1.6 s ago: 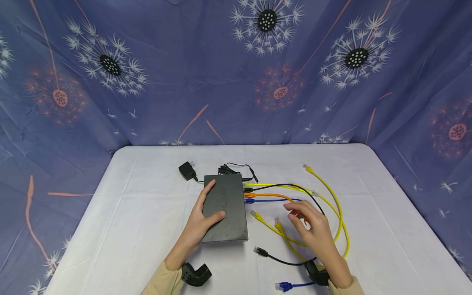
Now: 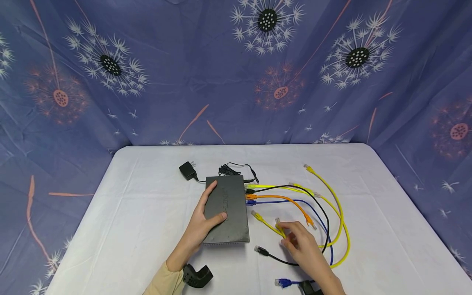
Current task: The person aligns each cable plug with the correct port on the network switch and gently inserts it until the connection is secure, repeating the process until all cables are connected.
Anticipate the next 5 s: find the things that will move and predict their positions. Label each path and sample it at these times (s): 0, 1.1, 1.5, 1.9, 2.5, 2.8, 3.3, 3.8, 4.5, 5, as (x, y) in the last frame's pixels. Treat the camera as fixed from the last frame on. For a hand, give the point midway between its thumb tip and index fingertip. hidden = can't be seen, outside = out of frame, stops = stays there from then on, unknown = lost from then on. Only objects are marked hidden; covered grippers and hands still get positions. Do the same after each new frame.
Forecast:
yellow ethernet cable: (349, 243) (350, 244) (349, 243) (349, 242) (341, 239) (339, 237) (337, 235) (335, 233) stops
right hand: (283, 235) (285, 236) (287, 232) (285, 230) (266, 224) (263, 219) (264, 215) (264, 210) (260, 209) (258, 209)

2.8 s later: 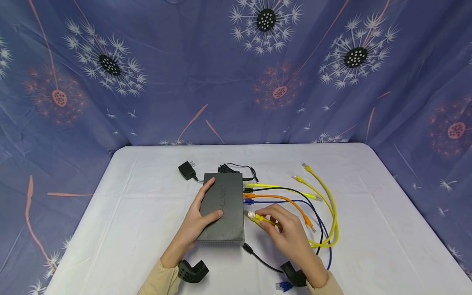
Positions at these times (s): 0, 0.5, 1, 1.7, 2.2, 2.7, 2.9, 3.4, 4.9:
yellow ethernet cable: (338, 235) (336, 234) (334, 231) (334, 230) (333, 229) (333, 228) (332, 228) (330, 226) (328, 225)
right hand: (262, 218) (264, 215) (263, 209) (259, 209) (257, 208) (257, 208) (255, 207) (254, 207) (251, 205)

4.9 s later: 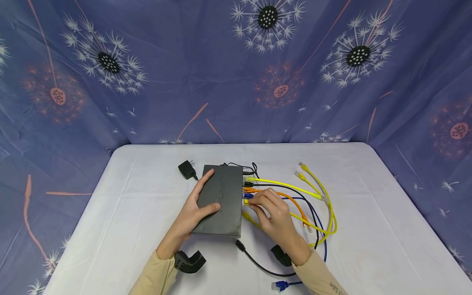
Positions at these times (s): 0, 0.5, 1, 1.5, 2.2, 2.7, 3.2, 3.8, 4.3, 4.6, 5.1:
right hand: (251, 205) (256, 208) (261, 209) (259, 216) (256, 226) (256, 226) (257, 227) (258, 230) (260, 234) (259, 233) (256, 233)

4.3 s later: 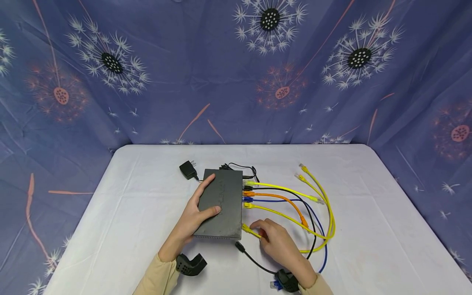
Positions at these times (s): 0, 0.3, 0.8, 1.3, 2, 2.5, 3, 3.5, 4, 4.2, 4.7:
right hand: (260, 234) (259, 234) (256, 234) (255, 234) (258, 229) (261, 220) (260, 216) stops

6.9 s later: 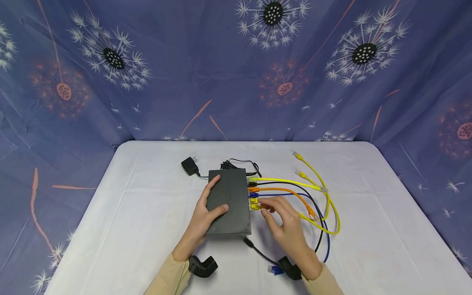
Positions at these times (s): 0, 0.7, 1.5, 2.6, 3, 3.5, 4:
left hand: (228, 191) (229, 189) (231, 188) (231, 194) (231, 199) (231, 200) (232, 203)
right hand: (264, 207) (257, 214) (249, 214) (248, 217) (247, 222) stops

